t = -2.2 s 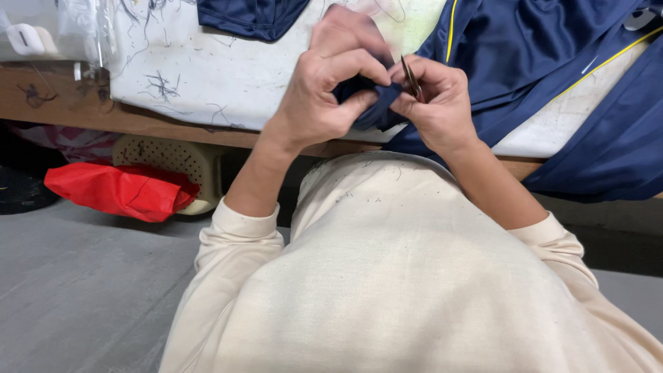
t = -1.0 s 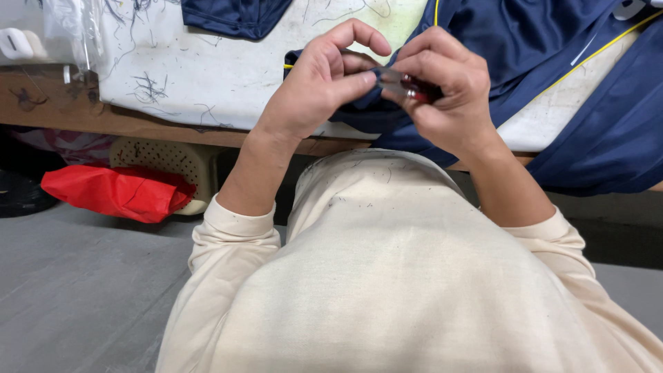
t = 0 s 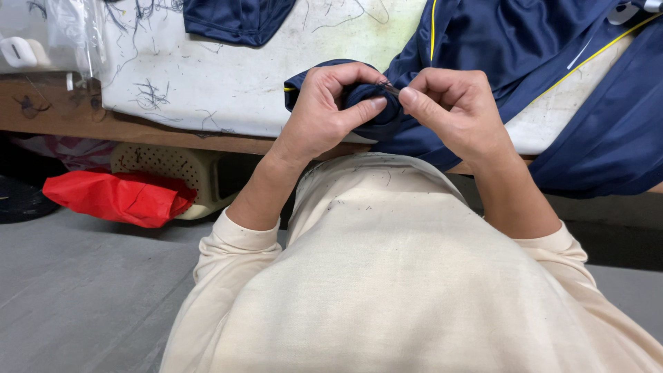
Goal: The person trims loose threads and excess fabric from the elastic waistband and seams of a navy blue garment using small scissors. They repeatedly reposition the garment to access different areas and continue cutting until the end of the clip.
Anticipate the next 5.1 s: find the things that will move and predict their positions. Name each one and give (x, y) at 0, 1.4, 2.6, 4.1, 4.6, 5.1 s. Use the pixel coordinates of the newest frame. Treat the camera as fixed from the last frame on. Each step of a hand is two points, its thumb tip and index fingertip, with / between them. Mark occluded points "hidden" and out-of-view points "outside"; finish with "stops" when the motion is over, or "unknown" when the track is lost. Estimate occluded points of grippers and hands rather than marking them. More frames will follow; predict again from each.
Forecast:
small thread snips with dark red handles: (397, 91) (388, 92) (389, 98) (435, 80) (423, 83) (435, 67)
left hand: (384, 103)/(388, 89) (379, 104)/(388, 98) (380, 109)/(388, 104) (394, 99)/(392, 78) (384, 95)/(385, 65) (386, 84)/(379, 70)
right hand: (404, 96)/(406, 109) (396, 98)/(401, 105) (397, 100)/(401, 115) (409, 67)/(412, 79) (413, 79)/(419, 74) (413, 83)/(411, 79)

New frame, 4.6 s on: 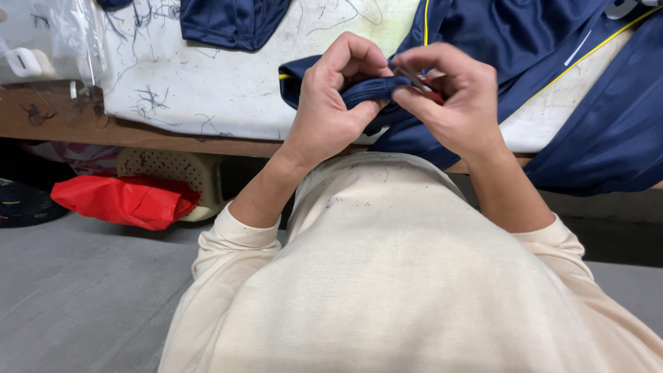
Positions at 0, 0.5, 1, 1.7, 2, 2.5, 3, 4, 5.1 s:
small thread snips with dark red handles: (418, 83) (430, 66) (433, 63) (407, 79) (437, 55) (426, 118) (486, 57) (426, 75) (425, 78)
navy track pants with yellow piping: (502, 57) (494, 54) (493, 52) (492, 49) (518, 46) (491, 52) (501, 32) (508, 21) (489, 27)
left hand: (379, 95)/(378, 66) (379, 85)/(371, 72) (353, 48)/(345, 51) (395, 82)/(386, 72) (399, 83)/(389, 70) (379, 68)/(341, 27) (353, 48)/(371, 51) (376, 62)/(390, 75) (384, 68)/(398, 78)
right hand: (408, 79)/(414, 73) (408, 83)/(407, 79) (416, 84)/(415, 86) (412, 77)/(422, 91) (418, 68)/(419, 68) (394, 126)/(419, 119) (453, 65)/(465, 69) (406, 86)/(436, 68) (407, 91)/(437, 77)

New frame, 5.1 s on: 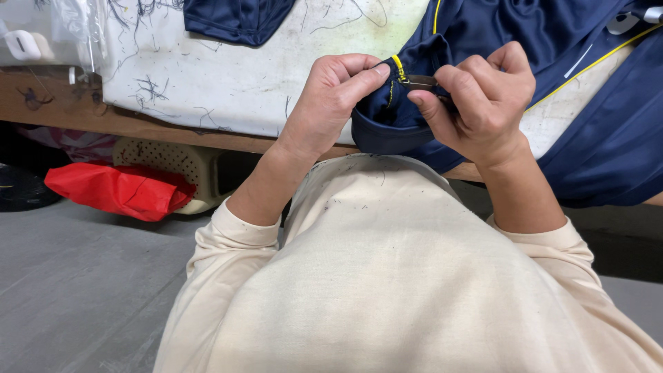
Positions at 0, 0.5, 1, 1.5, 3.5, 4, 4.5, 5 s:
small thread snips with dark red handles: (426, 83) (419, 87) (419, 85) (442, 76) outside outside (465, 62) (504, 35)
navy track pants with yellow piping: (492, 36) (490, 37) (504, 43) (506, 43) (509, 41) (561, 14) (551, 26) (547, 34)
left hand: (386, 71)/(399, 82) (388, 72)/(402, 82) (388, 71)/(402, 75) (374, 64)/(382, 71) outside (437, 16)/(418, 1) (419, 78)/(411, 46) (400, 80)/(411, 27)
right hand: (407, 95)/(438, 83) (404, 96)/(433, 86) (402, 94)/(433, 91) (441, 79)/(452, 85) (423, 1)/outside (472, 8)/(461, 19) (418, 72)/(435, 73) (475, 44)/(470, 70)

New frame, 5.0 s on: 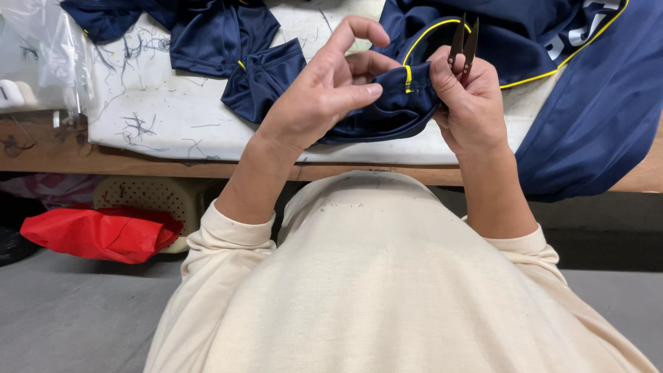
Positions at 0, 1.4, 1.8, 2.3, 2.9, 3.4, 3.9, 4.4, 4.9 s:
small thread snips with dark red handles: (462, 52) (398, 86) (397, 80) (408, 77) (452, 28) (452, 27) (479, 43) (437, 50) (412, 79)
navy track pants with yellow piping: (497, 47) (484, 48) (487, 43) (488, 41) (496, 48) (513, 54) (441, 65) (453, 30) (479, 43)
left hand: (376, 96)/(381, 50) (357, 68)/(358, 79) (359, 61)/(362, 72) (364, 52)/(364, 65) (339, 83)/(360, 59) (388, 87)/(385, 84) (349, 56)/(310, 58) (375, 66)/(364, 36) (381, 64)/(382, 29)
right hand: (438, 61)/(437, 84) (382, 91)/(409, 94) (389, 80)/(412, 85) (394, 77)/(416, 78) (431, 51)/(437, 53) (431, 24)/(438, 30) (452, 48)/(453, 62) (429, 69)/(444, 67) (397, 83)/(423, 90)

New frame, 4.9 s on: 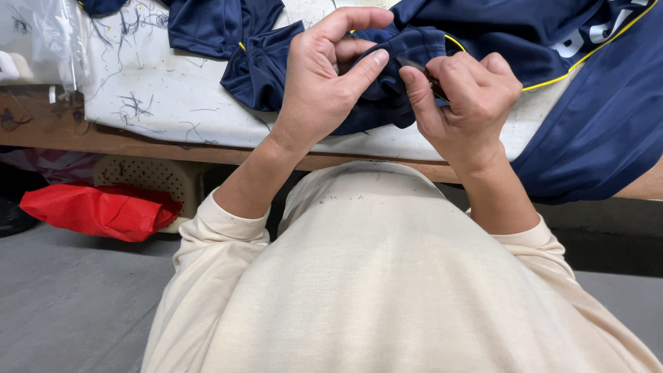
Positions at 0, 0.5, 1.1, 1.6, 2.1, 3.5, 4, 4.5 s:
small thread snips with dark red handles: (418, 70) (417, 75) (479, 56) (418, 72) (459, 27) (455, 68) (404, 102) (432, 83)
navy track pants with yellow piping: (492, 36) (493, 36) (511, 28) (499, 37) (525, 44) (488, 35) (489, 47) (490, 45)
left hand: (387, 53)/(390, 16) (379, 46)/(393, 20) (382, 46)/(394, 14) (389, 39)/outside (381, 79)/(395, 63) (390, 108)/(408, 68) (392, 116)/(415, 81) (399, 115)/(416, 52)
right hand: (402, 74)/(430, 83) (401, 79)/(429, 84) (428, 76)/(437, 73) (401, 77)/(433, 79) (431, 47)/(434, 45) (460, 76)/(460, 80) (412, 104)/(417, 109) (431, 90)/(429, 89)

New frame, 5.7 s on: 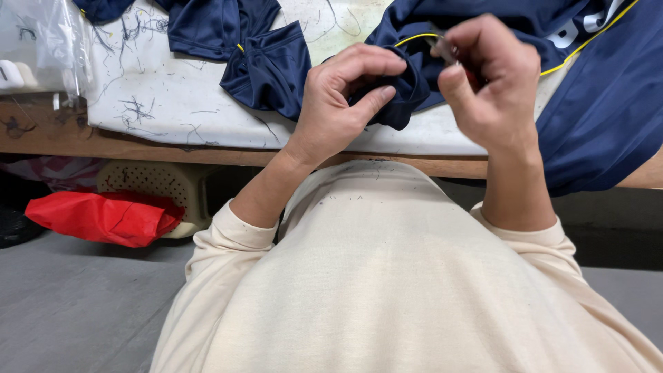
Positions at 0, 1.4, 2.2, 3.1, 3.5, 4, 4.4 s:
small thread snips with dark red handles: (448, 51) (419, 81) (409, 84) (457, 125) (504, 97) (477, 125) (493, 87)
navy track pants with yellow piping: (508, 21) (493, 38) (493, 36) (462, 67) (464, 64) (455, 61) (486, 33)
left hand: (395, 90)/(404, 69) (392, 80)/(406, 36) (388, 83)/(408, 42) (363, 125)/(360, 74) (354, 116)/(357, 68) (317, 85)/(320, 95) (318, 118)/(312, 46)
right hand: (436, 63)/(449, 59) (405, 82)/(426, 96) (408, 85)/(420, 100) (438, 131)/(438, 123) (466, 106)/(484, 112) (469, 119)/(470, 118) (499, 87)/(490, 55)

